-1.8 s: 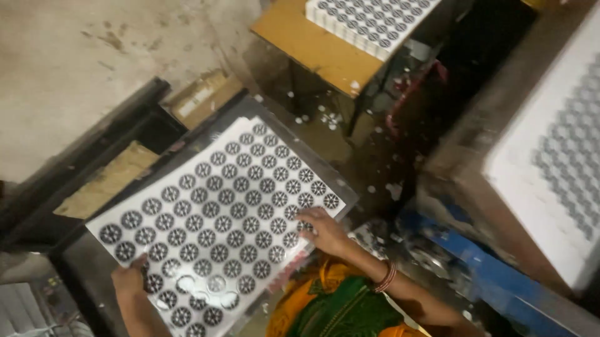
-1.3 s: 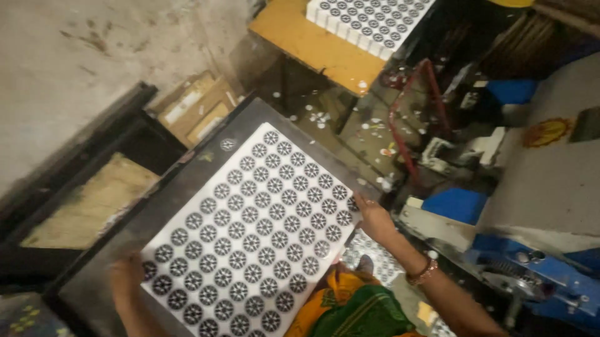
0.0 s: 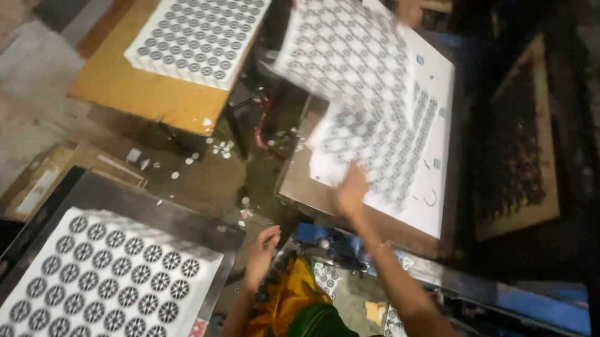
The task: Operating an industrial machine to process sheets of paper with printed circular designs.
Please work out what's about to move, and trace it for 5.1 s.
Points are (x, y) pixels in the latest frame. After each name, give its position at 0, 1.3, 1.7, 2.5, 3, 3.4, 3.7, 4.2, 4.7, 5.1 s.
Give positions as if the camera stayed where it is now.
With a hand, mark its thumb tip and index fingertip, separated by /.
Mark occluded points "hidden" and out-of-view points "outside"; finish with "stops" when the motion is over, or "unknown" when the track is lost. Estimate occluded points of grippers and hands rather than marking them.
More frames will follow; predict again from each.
white sheet with black wheel prints: (375, 148) (87, 333) outside outside outside hidden hidden hidden hidden hidden
white sheet with black wheel prints: (349, 54) hidden hidden (363, 153) (91, 306) outside (112, 336) (88, 333) stops
white sheet with black wheel prints: hidden hidden hidden (342, 55) (342, 55) (342, 55) (342, 55) (342, 55) (342, 55) (302, 187)
left hand: (275, 229)/(275, 220) outside outside (267, 233)/(264, 222) outside outside outside (41, 332)/(17, 331) (227, 238)/(222, 228) (258, 219)/(259, 213)
right hand: (335, 174)/(356, 159) (226, 266)/(218, 231) (245, 261)/(240, 237) (325, 182)/(336, 173) (192, 283)/(182, 269) (177, 300)/(161, 260) (222, 272)/(204, 235) (254, 260)/(250, 239) (467, 151)/(464, 152) (264, 236)/(270, 210)

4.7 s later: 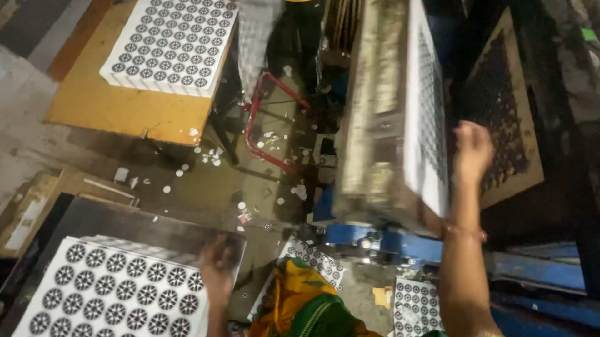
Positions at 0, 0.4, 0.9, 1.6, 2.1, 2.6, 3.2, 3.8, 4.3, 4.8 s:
white sheet with black wheel prints: (431, 117) (297, 189) outside outside (133, 287) (133, 287) (133, 287) hidden hidden hidden
white sheet with black wheel prints: (258, 42) (258, 42) (258, 42) hidden hidden (419, 98) (179, 254) outside outside (136, 335)
left hand: (229, 248)/(224, 239) (258, 225)/(259, 219) outside outside (113, 312)/(97, 311) (249, 241)/(248, 231) (118, 318)/(116, 314) outside outside unknown
right hand: (457, 133)/(455, 134) (266, 242)/(269, 216) (198, 317)/(189, 306) (230, 284)/(215, 250) (304, 236)/(305, 234) (409, 141)/(423, 145) (237, 281)/(229, 267) (204, 312)/(184, 262) (231, 291)/(223, 259) (454, 190)/(438, 196)

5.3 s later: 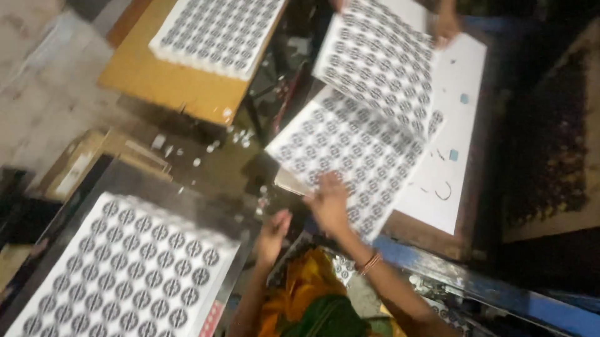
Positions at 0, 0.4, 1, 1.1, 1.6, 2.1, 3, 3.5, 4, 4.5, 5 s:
white sheet with black wheel prints: (352, 159) (190, 225) (125, 319) (136, 312) (133, 303) (133, 303) (133, 303) hidden hidden hidden hidden
white sheet with black wheel prints: (380, 61) (380, 61) (380, 61) (380, 61) (380, 61) (380, 61) (132, 277) (151, 289) (132, 301) (96, 316) (96, 316)
white sheet with black wheel prints: hidden hidden hidden hidden hidden hidden (351, 175) hidden hidden hidden (334, 164)
left hand: (283, 225)/(284, 218) (122, 294)/(118, 284) outside outside (44, 336)/outside (219, 245)/(211, 231) outside/(55, 336) outside (27, 330)/(16, 332) (202, 228)/(193, 219) (281, 214)/(279, 206)
right hand: (307, 197)/(325, 179) (230, 258)/(224, 243) (221, 275)/(209, 230) (240, 269)/(222, 227) (255, 259)/(254, 228) (526, 177)/(507, 182) (218, 266)/(212, 253) (265, 233)/(251, 194) (288, 218)/(292, 204) (459, 192)/(452, 199) (315, 184)/(329, 167)

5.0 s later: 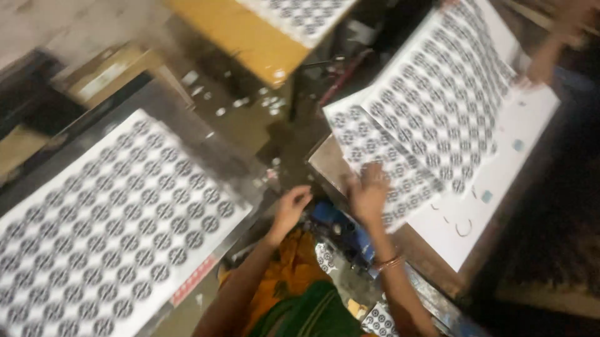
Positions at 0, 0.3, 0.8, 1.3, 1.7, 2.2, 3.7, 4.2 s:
white sheet with black wheel prints: (380, 164) (273, 163) (146, 233) (187, 222) (145, 224) (145, 224) hidden hidden
white sheet with black wheel prints: (441, 94) (441, 94) (441, 94) (441, 94) (441, 94) (441, 94) (182, 216) (136, 237)
left hand: (308, 196)/(307, 187) (211, 180)/(212, 178) (52, 291)/(30, 300) (53, 233)/(54, 233) (120, 192)/(105, 187) (270, 199)/(264, 185) (67, 213)/(67, 214) (130, 194)/(117, 186)
right hand: (350, 177)/(368, 165) (275, 212)/(273, 197) (233, 231)/(230, 203) unknown

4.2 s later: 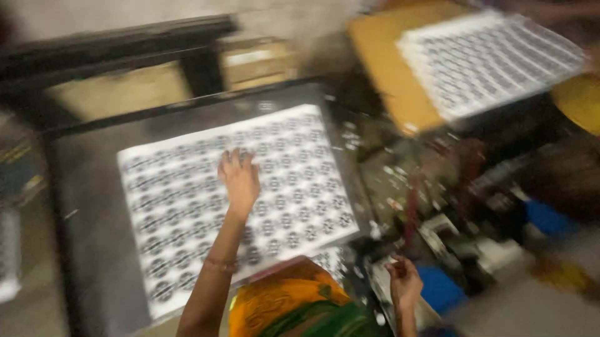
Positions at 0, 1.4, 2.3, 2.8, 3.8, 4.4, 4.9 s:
white sheet with black wheel prints: hidden (255, 214) (246, 210) (299, 196) (299, 196) (299, 196) hidden
white sheet with black wheel prints: hidden hidden hidden hidden (567, 305) (413, 235) (361, 193)
left hand: (254, 168)/(249, 155) (171, 213)/(169, 210) (199, 162)/(185, 154) (342, 200)/(340, 185) (362, 218)/(366, 204) (307, 207)/(277, 193) unknown
right hand: (394, 268)/(402, 258) (332, 243)/(333, 227) (379, 250)/(390, 228) outside (433, 261)/(449, 242) (445, 255)/(469, 217) (479, 287)/(494, 278)

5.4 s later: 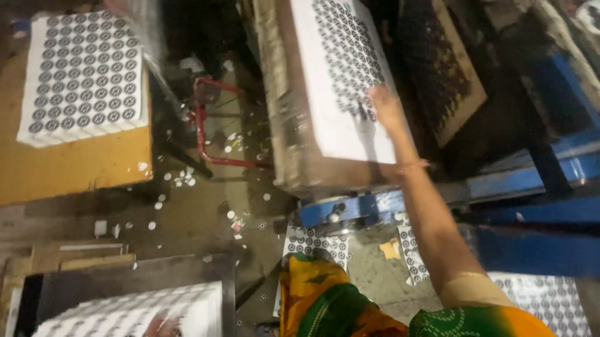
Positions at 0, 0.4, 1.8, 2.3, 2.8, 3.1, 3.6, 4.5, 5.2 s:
white sheet with black wheel prints: (131, 316) outside hidden hidden hidden hidden hidden hidden hidden
white sheet with black wheel prints: (349, 56) (250, 192) hidden hidden hidden outside hidden hidden hidden
white sheet with black wheel prints: (150, 42) (150, 42) (150, 42) (150, 42) (256, 130) (206, 197) outside (135, 306) (135, 306)
white sheet with black wheel prints: hidden hidden hidden hidden (261, 51) (261, 51) hidden hidden (303, 67)
left hand: (194, 294)/(197, 280) (235, 245)/(240, 247) unknown
right hand: (373, 90)/(370, 93) (243, 287)/(232, 253) unknown

